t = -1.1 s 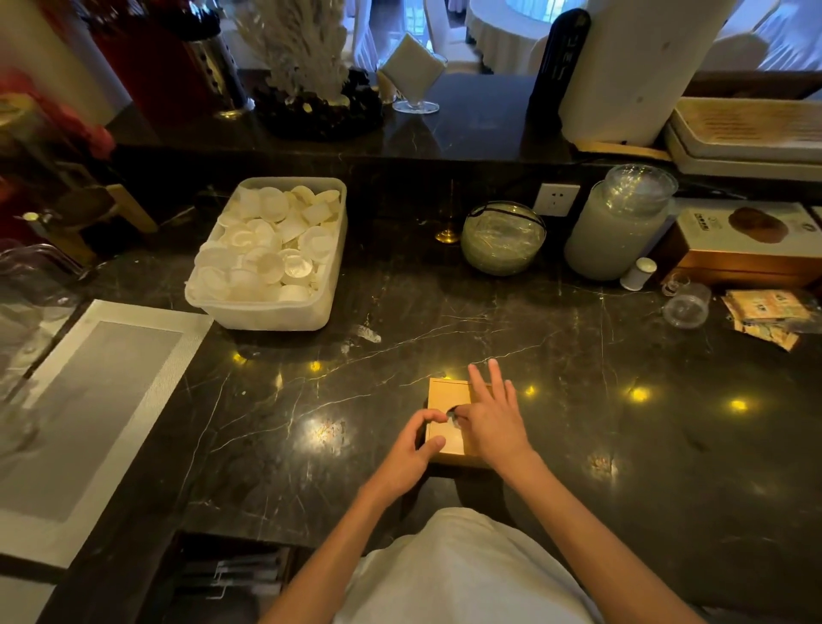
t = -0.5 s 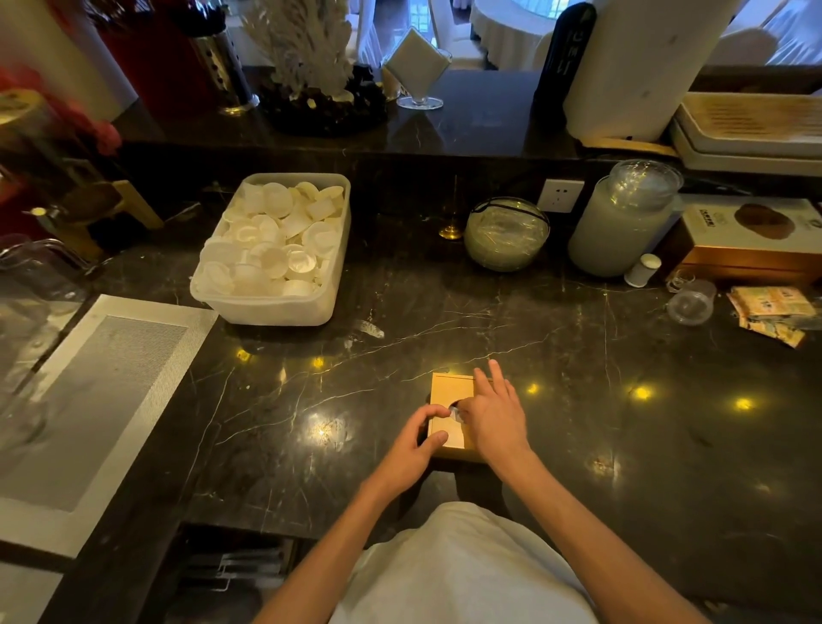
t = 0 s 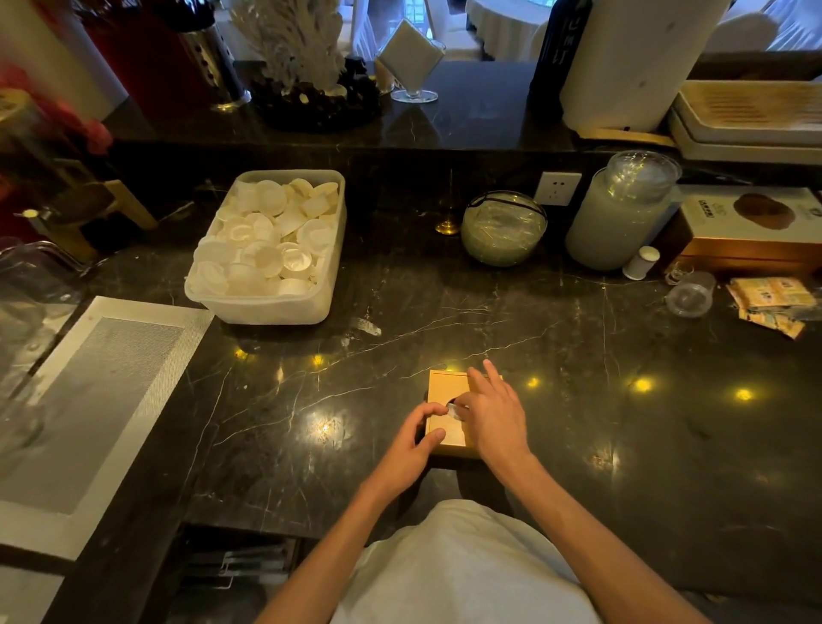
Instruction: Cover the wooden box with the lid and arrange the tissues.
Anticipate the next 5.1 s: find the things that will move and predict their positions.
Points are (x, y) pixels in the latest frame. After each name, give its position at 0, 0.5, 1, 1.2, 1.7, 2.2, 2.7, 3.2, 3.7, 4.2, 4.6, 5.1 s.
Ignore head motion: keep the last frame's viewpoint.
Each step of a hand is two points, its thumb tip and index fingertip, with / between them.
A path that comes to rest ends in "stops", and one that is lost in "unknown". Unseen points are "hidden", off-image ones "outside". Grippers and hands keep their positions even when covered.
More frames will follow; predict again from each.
white tissue: (453, 410) (460, 410) (464, 410) (463, 409) (467, 407) (465, 405) stops
left hand: (442, 430)/(450, 411) (445, 430)/(453, 402) (454, 405)/(455, 404) (454, 401)/(455, 399) (464, 399)/(466, 399) (458, 396)/(458, 405) (456, 388)/(458, 403) (453, 388)/(456, 403) (450, 385)/(456, 402) (450, 385)/(453, 403) (448, 384)/(457, 386) (424, 394)/(442, 382)
right hand: (459, 417)/(455, 404) (470, 417)/(468, 416) (475, 418)/(473, 416) (476, 405)/(475, 405) (469, 408)/(469, 411) (469, 405)/(472, 414) (476, 396)/(479, 414) (478, 397)/(476, 408) (479, 397)/(476, 405) (479, 397)/(475, 405) (487, 392)/(479, 394) (515, 391)/(487, 383)

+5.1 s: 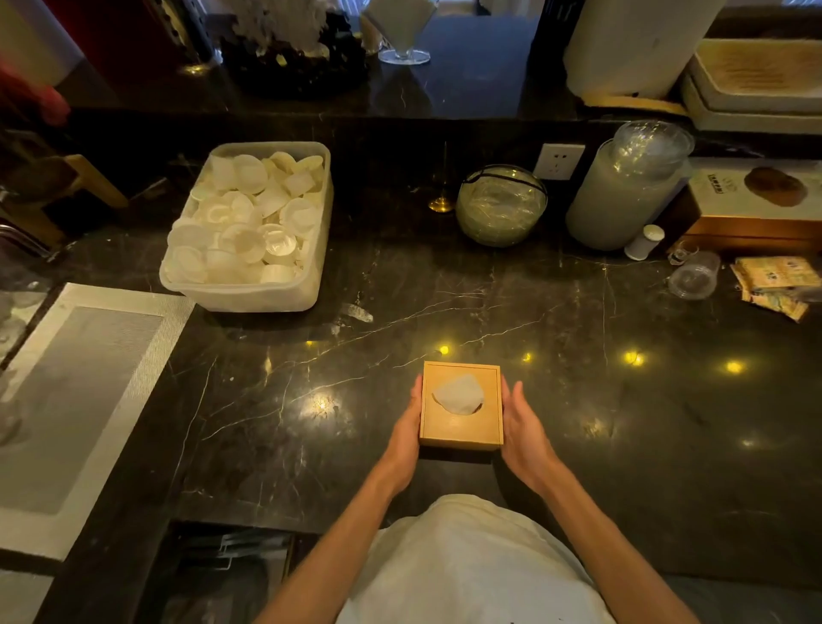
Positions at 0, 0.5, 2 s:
square wooden tissue box: (461, 407) (453, 373) (423, 244)
white tissue: (459, 394) (450, 365) (422, 227)
left hand: (418, 388)/(437, 375) (411, 358)/(419, 346) (405, 297)/(408, 250)
right hand: (513, 384)/(483, 376) (500, 353)/(477, 347) (438, 287)/(448, 247)

